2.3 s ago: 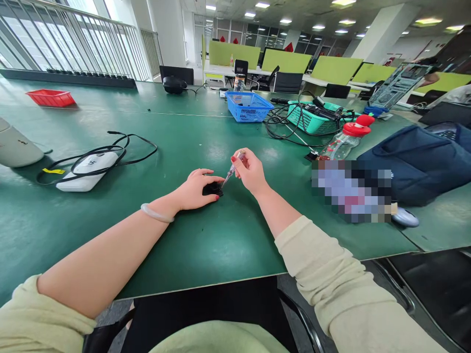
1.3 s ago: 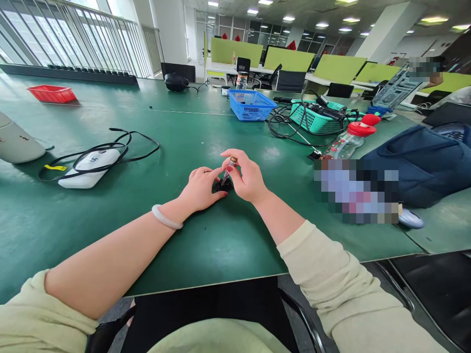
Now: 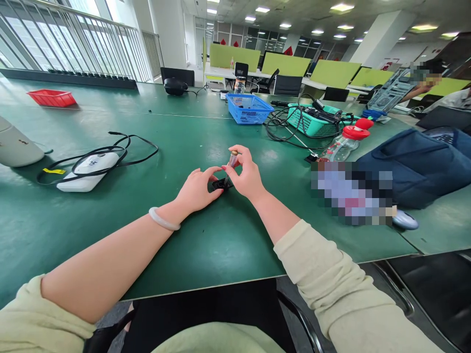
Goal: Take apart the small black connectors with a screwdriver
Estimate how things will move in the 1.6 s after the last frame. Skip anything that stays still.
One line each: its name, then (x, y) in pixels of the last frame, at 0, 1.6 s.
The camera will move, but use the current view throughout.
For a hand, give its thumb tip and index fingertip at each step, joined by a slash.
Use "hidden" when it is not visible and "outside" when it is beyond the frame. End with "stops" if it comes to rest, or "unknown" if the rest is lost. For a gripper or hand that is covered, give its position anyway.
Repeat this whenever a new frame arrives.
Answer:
black connector housing: (219, 184) (208, 187)
left hand: (221, 189)/(222, 171) (214, 192)/(216, 184)
right hand: (225, 166)/(228, 152) (238, 159)/(242, 148)

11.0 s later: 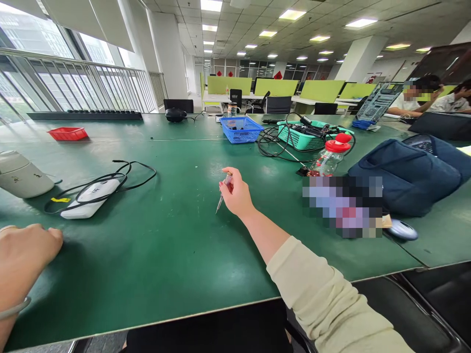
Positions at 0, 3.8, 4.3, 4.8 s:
black connector housing: hidden hidden (165, 213) (208, 208)
right hand: (222, 184)/(222, 173) (222, 184)/(221, 173) (217, 185)/(220, 176) (222, 176)/(228, 190)

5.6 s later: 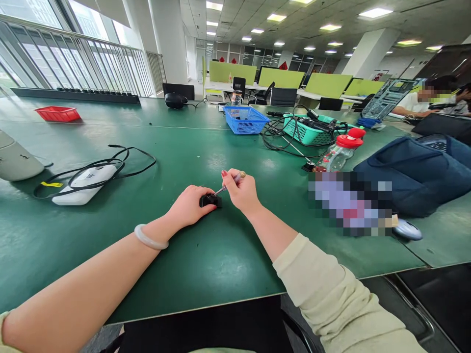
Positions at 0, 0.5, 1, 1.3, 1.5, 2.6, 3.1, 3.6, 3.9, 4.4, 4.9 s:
clear-handled screwdriver: (229, 183) (230, 187) (226, 190) (231, 187) (230, 185) (233, 185) (209, 217) (235, 181) (234, 182) (225, 192) (235, 181)
right hand: (223, 171)/(227, 189) (224, 173)/(229, 192) (217, 178)/(226, 196) (226, 173)/(228, 193) (224, 173)/(227, 192) (226, 172)/(223, 192) (195, 213)/(207, 214) (234, 166)/(227, 187) (232, 166)/(226, 186) (211, 185)/(221, 201) (228, 170)/(230, 182)

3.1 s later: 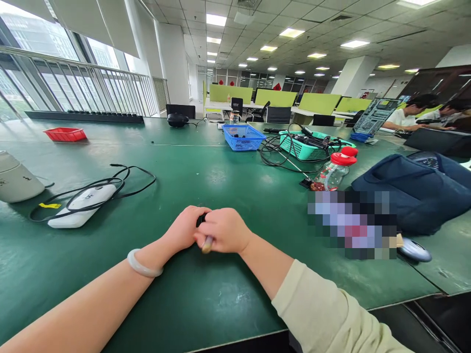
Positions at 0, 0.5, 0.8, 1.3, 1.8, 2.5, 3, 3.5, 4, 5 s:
clear-handled screwdriver: (208, 240) (235, 201) (234, 202) (224, 214) (235, 202) (225, 212) (197, 244) (236, 194) (228, 191) (228, 206)
right hand: (194, 237)/(206, 236) (233, 186)/(227, 206) (231, 186)/(226, 206) (210, 207)/(221, 223) (227, 191)/(229, 202) (208, 209)/(217, 220) (184, 239)/(201, 239) (241, 184)/(229, 196) (235, 182)/(239, 187) (228, 199)/(226, 205)

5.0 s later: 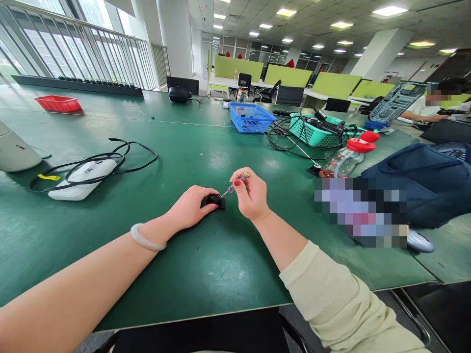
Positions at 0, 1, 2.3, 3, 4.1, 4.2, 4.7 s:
clear-handled screwdriver: (234, 185) (194, 241) (240, 179) (239, 184) (240, 181) (240, 181) (235, 183)
right hand: (236, 179)/(232, 185) (190, 244)/(198, 235) (246, 164)/(248, 172) (243, 170)/(248, 177) (244, 162)/(245, 171) (242, 164)/(245, 166) (236, 178)/(237, 167)

